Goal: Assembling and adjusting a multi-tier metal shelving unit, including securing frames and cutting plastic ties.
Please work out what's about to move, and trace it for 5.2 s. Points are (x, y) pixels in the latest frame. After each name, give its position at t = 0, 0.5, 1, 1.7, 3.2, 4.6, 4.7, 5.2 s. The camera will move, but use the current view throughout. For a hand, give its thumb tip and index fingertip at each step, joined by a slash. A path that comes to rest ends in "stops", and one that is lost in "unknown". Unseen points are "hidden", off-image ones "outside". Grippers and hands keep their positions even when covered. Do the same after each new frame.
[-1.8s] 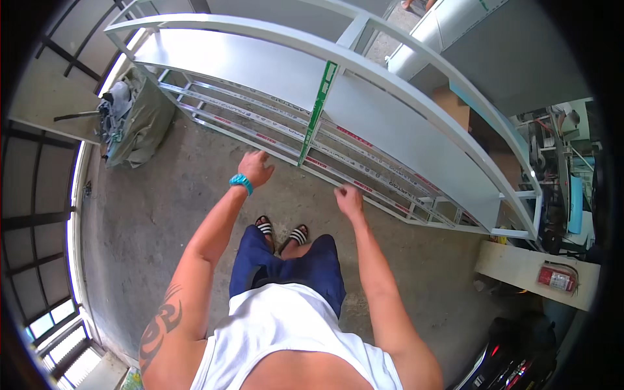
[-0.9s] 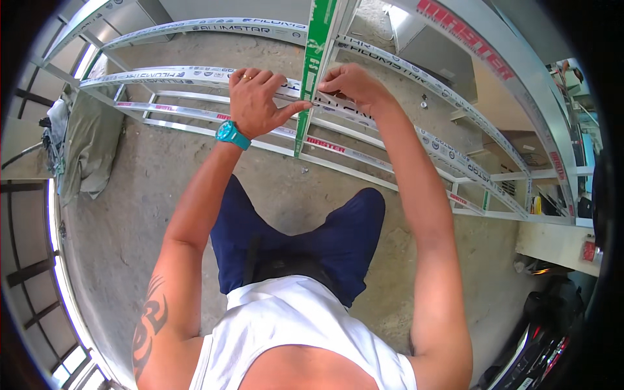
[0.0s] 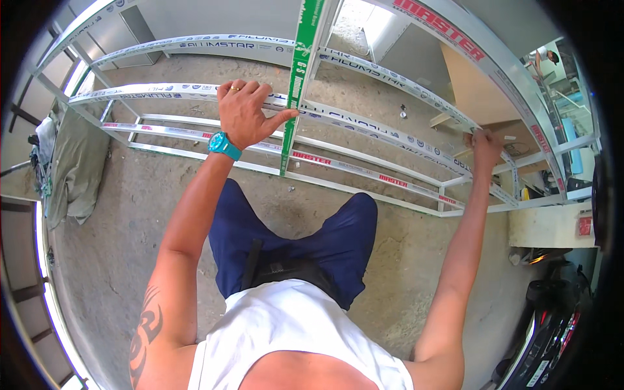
right hand: (477, 135)/(471, 137) (338, 47)/(337, 48) (319, 51)/(322, 49) (334, 43)/(331, 46) (329, 47)/(335, 44) (325, 49)/(328, 52) (322, 48)/(325, 49) (320, 52)/(325, 51)

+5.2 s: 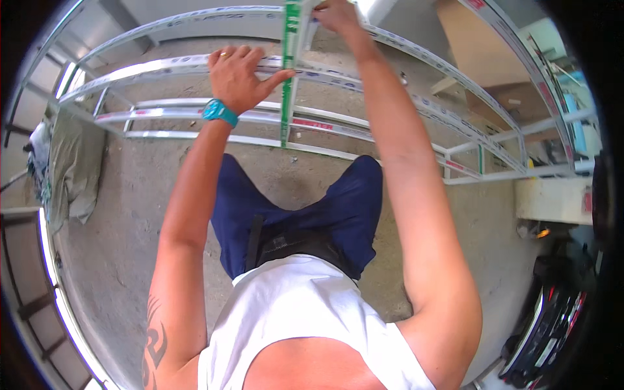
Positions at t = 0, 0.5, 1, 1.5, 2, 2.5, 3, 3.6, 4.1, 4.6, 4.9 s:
black-and-white protective film strip: (419, 49) (423, 44) (566, 229) (460, 387) (445, 275) (413, 108) (373, 129) (344, 125) (340, 126) (558, 234) (545, 282)
black-and-white protective film strip: (424, 102) (424, 102) (424, 102) (424, 102) (424, 102) (424, 102) (424, 102) (408, 104) (420, 106) (565, 201) (563, 338)
right hand: (312, 19)/(317, 18) (439, 49)/(443, 49) unknown

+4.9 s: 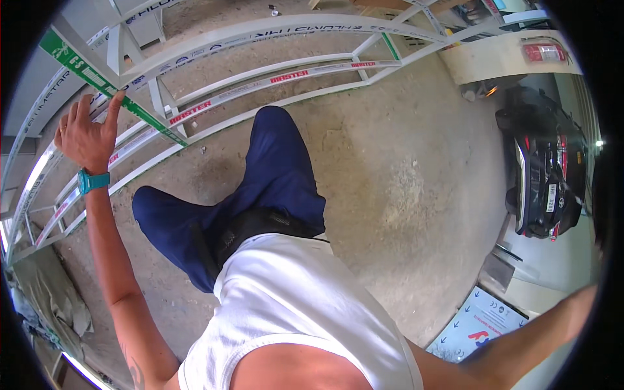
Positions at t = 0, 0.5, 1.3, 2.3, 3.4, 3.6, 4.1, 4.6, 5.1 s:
black-and-white protective film strip: (519, 137) (513, 240) (270, 36) (220, 71) (214, 72) (213, 73) (210, 71) (217, 70) (216, 69)
black-and-white protective film strip: (565, 185) (534, 248) (302, 38) (253, 69) (249, 67) (249, 66) (249, 59) (255, 60) (256, 61)
left hand: (124, 101)/(91, 102) (125, 94)/(90, 104) (129, 94)/(97, 107) stops
right hand: (583, 197)/(586, 196) (546, 205)/(543, 220) outside outside (129, 30)/(136, 23) (128, 31)/(135, 24) (131, 27)/(130, 21) (135, 21)/(142, 17) (135, 27)/(141, 20)

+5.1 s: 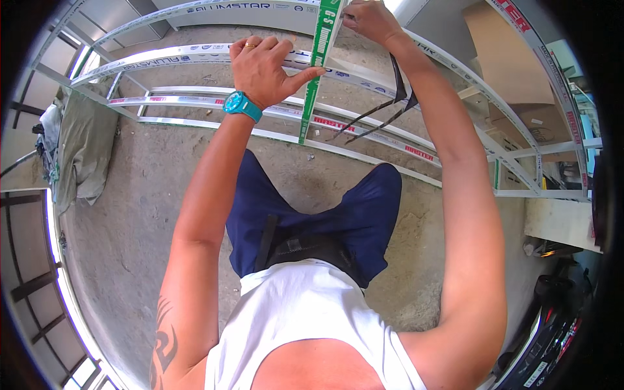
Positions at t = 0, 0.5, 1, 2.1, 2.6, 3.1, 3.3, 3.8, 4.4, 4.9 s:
black-and-white protective film strip: (380, 106) (384, 106) (382, 109) (376, 110) (379, 110) (385, 107) (387, 107) (452, 222) (407, 387) (453, 281)
black-and-white protective film strip: (395, 117) (397, 115) (396, 117) (396, 117) (396, 118) (400, 114) (399, 116) (457, 236) outside (448, 317)
black-and-white protective film strip: (439, 58) (439, 58) (439, 58) (439, 58) (439, 58) (445, 59) (447, 60) (488, 117) (462, 338) (474, 276)
right hand: (344, 21)/(350, 19) (346, 16)/(349, 13) (351, 20)/(351, 18) (352, 20)/(352, 19) (347, 18)/(351, 16) (345, 22)/(350, 17) (354, 21)/(358, 16) (518, 161)/(520, 153) outside (521, 271)/(520, 265)

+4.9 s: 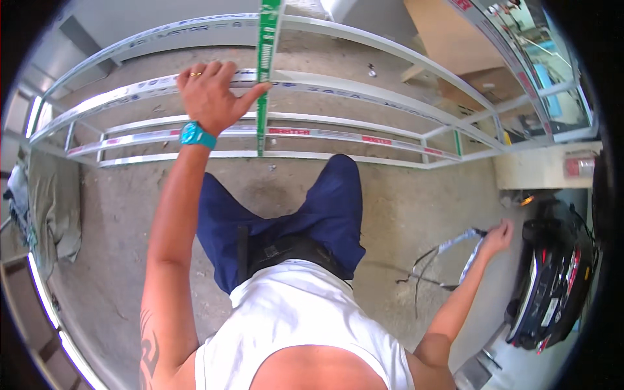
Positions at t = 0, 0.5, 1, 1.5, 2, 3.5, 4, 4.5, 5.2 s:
black-and-white protective film strip: (439, 250) (373, 142) (370, 139) (367, 141) stops
black-and-white protective film strip: (444, 285) (402, 179) (394, 176) stops
black-and-white protective film strip: (458, 240) (394, 149) (384, 158) (378, 153) (378, 150) (377, 152) (371, 142) stops
left hand: (270, 86)/(233, 75) (263, 83)/(237, 71) (247, 70)/(252, 66) (245, 71)/(251, 70) (244, 71)/(249, 70) (241, 66)/(252, 63) (239, 67)/(250, 66) (240, 68)/(249, 68) (237, 61)/(236, 60)
right hand: (502, 224)/(500, 219) (360, 79)/(368, 81) (353, 73)/(364, 83) (353, 73)/(363, 83) (355, 73)/(362, 82) (355, 72)/(363, 81) (356, 72)/(363, 80) stops

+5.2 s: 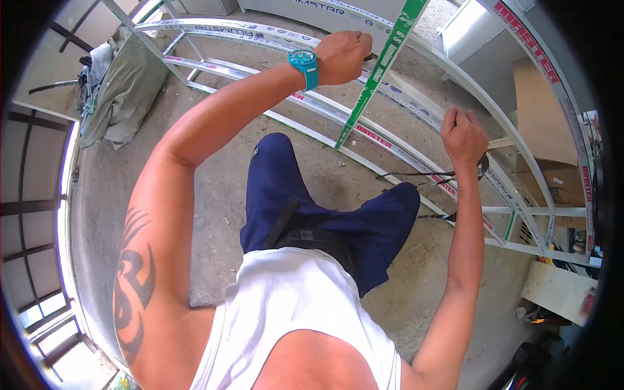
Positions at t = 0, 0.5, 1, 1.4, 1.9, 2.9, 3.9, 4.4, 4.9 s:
black-and-white protective film strip: (434, 174) (431, 174) (441, 184) (426, 175) (461, 169) (510, 193) (482, 159) (484, 150) (465, 126)
black-and-white protective film strip: (449, 216) (449, 215) (456, 224) (444, 212) (469, 226) (512, 254) (482, 159) (484, 150) (465, 126)
black-and-white protective film strip: (439, 181) (439, 184) (450, 194) (434, 185) (469, 190) (521, 204) (482, 159) (484, 150) (465, 126)
black-and-white protective film strip: (249, 26) (234, 5) hidden hidden (116, 119) (389, 36) (458, 164) (470, 153) (459, 122)
left hand: (361, 52)/(360, 50) outside unknown
right hand: (454, 110)/(456, 116) (453, 107)/(456, 113) (469, 116)/(472, 124) (453, 107)/(457, 115) (502, 115)/(500, 128) (586, 250)/(580, 235) (532, 168)/(510, 164) (549, 179)/(518, 179) (471, 135)/(478, 134)

